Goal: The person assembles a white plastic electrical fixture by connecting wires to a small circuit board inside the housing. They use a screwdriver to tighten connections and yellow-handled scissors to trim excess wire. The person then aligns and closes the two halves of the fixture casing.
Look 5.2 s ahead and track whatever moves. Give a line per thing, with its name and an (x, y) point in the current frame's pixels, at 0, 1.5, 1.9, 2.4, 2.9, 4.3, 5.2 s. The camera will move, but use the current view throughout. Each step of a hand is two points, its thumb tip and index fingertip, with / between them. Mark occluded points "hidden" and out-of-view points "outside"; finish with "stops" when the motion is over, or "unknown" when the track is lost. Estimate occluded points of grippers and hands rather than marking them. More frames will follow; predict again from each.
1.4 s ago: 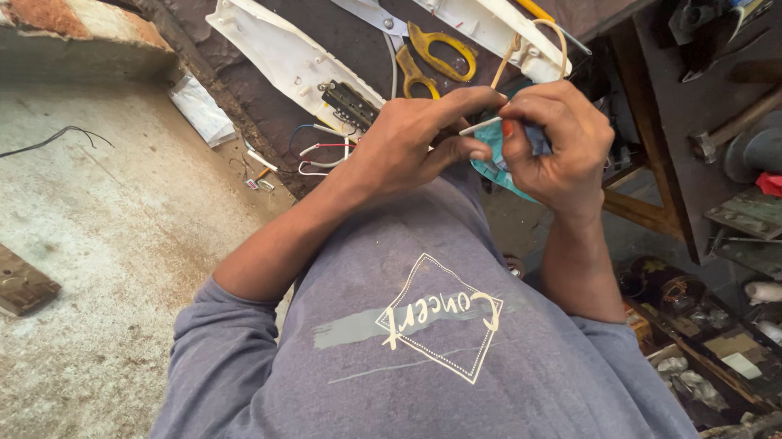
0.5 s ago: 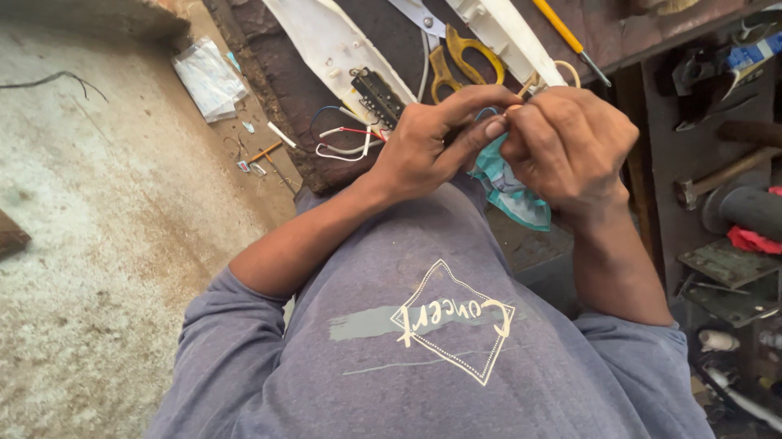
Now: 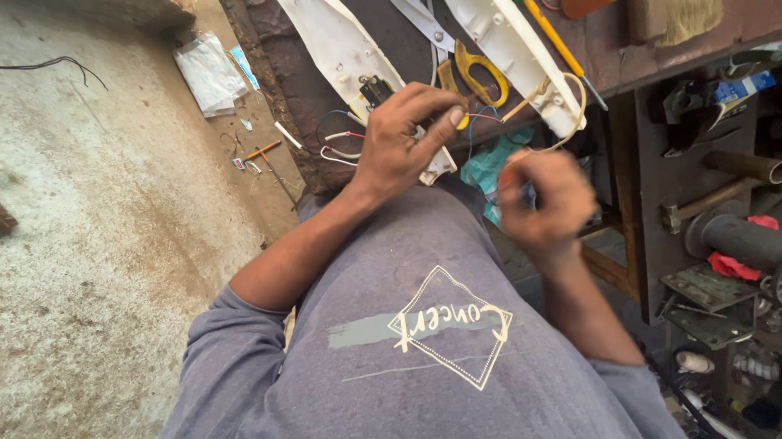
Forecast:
white casing half with black switch block: (357, 71) (357, 71) (412, 99) (431, 113) (429, 119) (467, 105) (469, 112)
thin brown wire with white sleeve: (477, 116) hidden (517, 53) hidden hidden (470, 124) hidden
left hand: (461, 113)/(462, 98) (478, 76)/(478, 67) (498, 62)/(495, 59) (450, 64)/(448, 55) (457, 84)/(457, 69) (447, 123)/(454, 120) (454, 129)/(454, 126)
right hand: (504, 164)/(515, 154) (557, 30)/outside (415, 177)/(446, 134) (426, 187)/(467, 156) (447, 139)/(445, 130) (475, 129)/(475, 127) (485, 131)/(484, 115)

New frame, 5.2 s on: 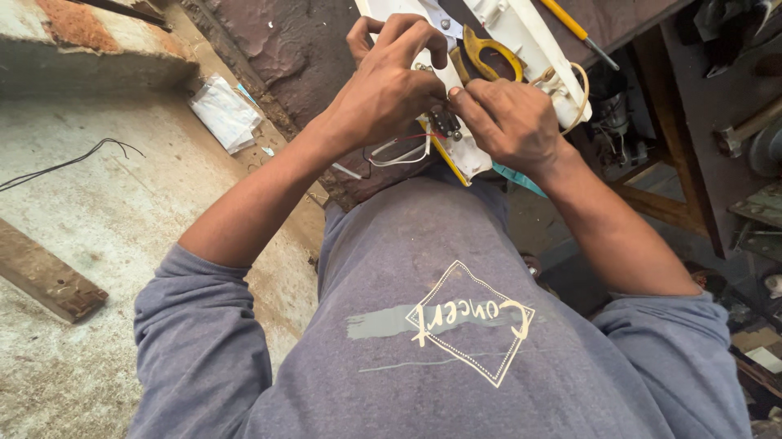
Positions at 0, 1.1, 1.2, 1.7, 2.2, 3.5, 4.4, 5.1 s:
white casing half with black switch block: (434, 85) (437, 75) (436, 77) (444, 75) (440, 71) (428, 63) (407, 35) (411, 47)
thin brown wire with white sleeve: hidden (453, 89) (458, 86) (468, 83) (468, 85) (489, 73) (476, 86) (449, 104)
left hand: (432, 106)/(430, 103) (433, 91)/(427, 93) (435, 97)/(428, 101) (440, 97)/(432, 100) (433, 100)/(435, 99) (432, 115)/(435, 70) (434, 94)/(434, 87) (439, 100)/(441, 88)
right hand: (461, 101)/(453, 85) (460, 90)/(461, 88) (461, 94)/(463, 83) (456, 106)/(467, 94) (459, 105)/(467, 93) (477, 85)/(479, 72) (489, 90)/(494, 70) (472, 97)/(472, 85)

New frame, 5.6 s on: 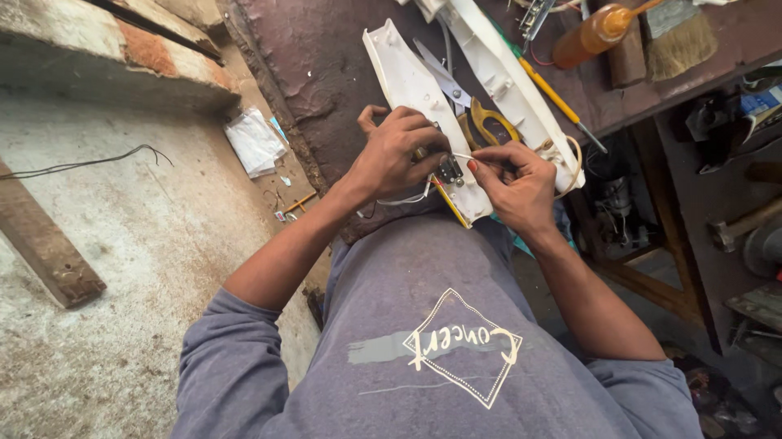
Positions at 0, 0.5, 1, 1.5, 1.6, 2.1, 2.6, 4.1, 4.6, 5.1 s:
white casing half with black switch block: (425, 112) (429, 115) (428, 124) (428, 124) (428, 124) (437, 130) (454, 133) (439, 131) stops
thin black wire with white sleeve: (359, 206) (359, 206) (359, 206) (359, 206) (359, 206) (354, 187) hidden hidden hidden hidden
left hand: (443, 162)/(443, 149) (447, 165)/(448, 152) (426, 139)/(430, 121) (319, 137)/(325, 132) (314, 157)/(324, 151) (347, 181)/(354, 172) (411, 185)/(407, 165) (393, 190)/(389, 168) (417, 191)/(411, 165) (414, 170)/(407, 164)
right hand: (470, 165)/(474, 157) (474, 168)/(477, 162) (477, 168)/(483, 161) (472, 179)/(474, 158) (475, 179)/(478, 154) (451, 192)/(455, 179) (467, 172)/(472, 168) (444, 187)/(450, 166) (436, 179)/(438, 170) (429, 171)/(434, 158)

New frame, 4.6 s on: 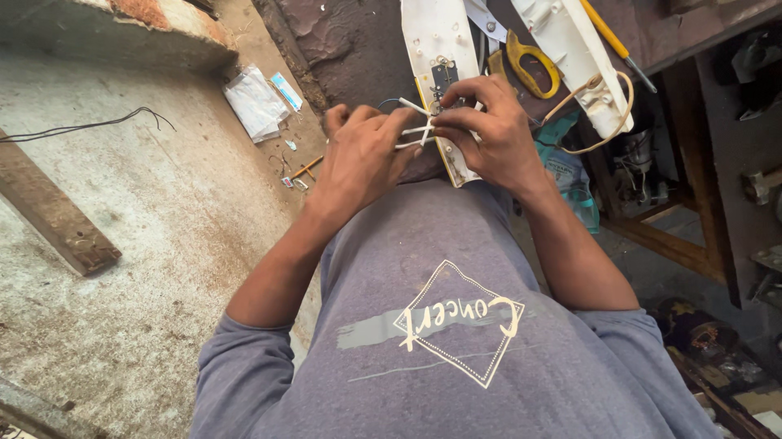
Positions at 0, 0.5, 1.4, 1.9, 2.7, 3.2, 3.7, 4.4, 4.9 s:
thin black wire with white sleeve: hidden hidden hidden hidden (344, 149) (342, 159) (381, 143) hidden hidden
beige power cord with blue lead: (626, 115) (626, 115) (626, 115) (626, 115) (626, 115) (614, 105) (638, 126) (637, 124) (630, 121)
left hand: (418, 146)/(411, 116) (413, 123)/(406, 116) (412, 119)/(404, 110) (422, 112)/(407, 118) (291, 108)/(298, 115) (343, 135)/(345, 128) (378, 144)/(378, 133) (523, 145)/(533, 132) (530, 155)/(539, 141)
right hand: (438, 132)/(440, 121) (431, 122)/(435, 107) (432, 125)/(435, 112) (431, 127)/(432, 112) (546, 103)/(540, 91) (581, 145)/(585, 140) (532, 168)/(536, 161) (544, 160)/(558, 154) (551, 149)/(558, 144)

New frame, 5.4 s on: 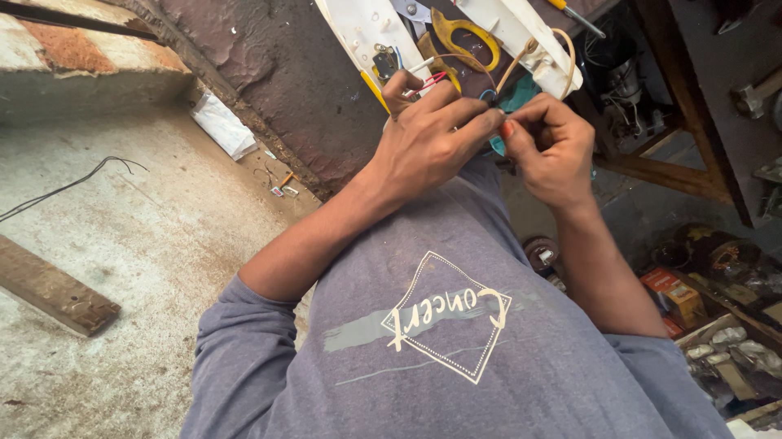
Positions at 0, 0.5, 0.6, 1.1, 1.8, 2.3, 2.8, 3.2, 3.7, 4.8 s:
beige power cord with blue lead: (571, 73) (577, 76) (578, 76) (577, 75) (591, 79) (586, 81) (591, 81) (600, 79) stops
left hand: (484, 133)/(495, 119) (479, 132)/(485, 120) (481, 136)/(485, 122) (479, 138)/(484, 124) (478, 139)/(486, 128) (472, 140)/(477, 131) (460, 143)/(468, 132) (464, 139)/(472, 129) (460, 138)/(467, 127) (458, 134)/(459, 126)
right hand: (506, 123)/(511, 125) (502, 137)/(523, 118) (492, 136)/(514, 122) (501, 135)/(493, 135) (496, 143)/(508, 129) (491, 150)/(503, 141) (481, 143)/(490, 137) (481, 150)/(495, 133) (486, 138)/(498, 130) (479, 138)/(492, 125)

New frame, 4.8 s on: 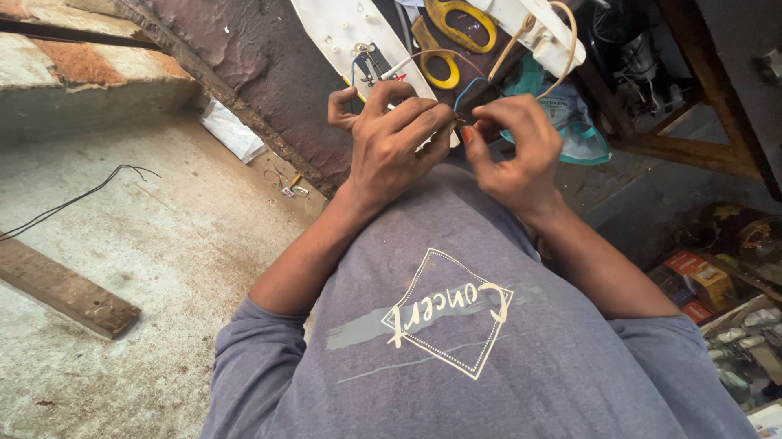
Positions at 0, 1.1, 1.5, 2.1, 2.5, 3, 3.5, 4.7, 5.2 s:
thin black wire with white sleeve: hidden (414, 122) (402, 116) (414, 113) (424, 123) (435, 127) (431, 134) (436, 122) (443, 107)
beige power cord with blue lead: (571, 56) (576, 49) (573, 51) (578, 49) (571, 50) (576, 52) (576, 50) (582, 45) (571, 36)
left hand: (449, 125)/(447, 116) (407, 138)/(397, 119) (393, 131)/(388, 117) (408, 127)/(402, 112) (419, 137)/(413, 120) (418, 136)/(423, 119) (428, 138)/(416, 128) (429, 148)/(419, 129) (367, 153)/(339, 107)
right hand: (470, 127)/(481, 113) (446, 111)/(454, 98) (432, 113)/(442, 94) (435, 113)/(446, 95) (449, 121)/(452, 105) (441, 127)/(447, 118) (437, 136)/(442, 121) (450, 113)/(455, 89) (458, 103)/(448, 90)

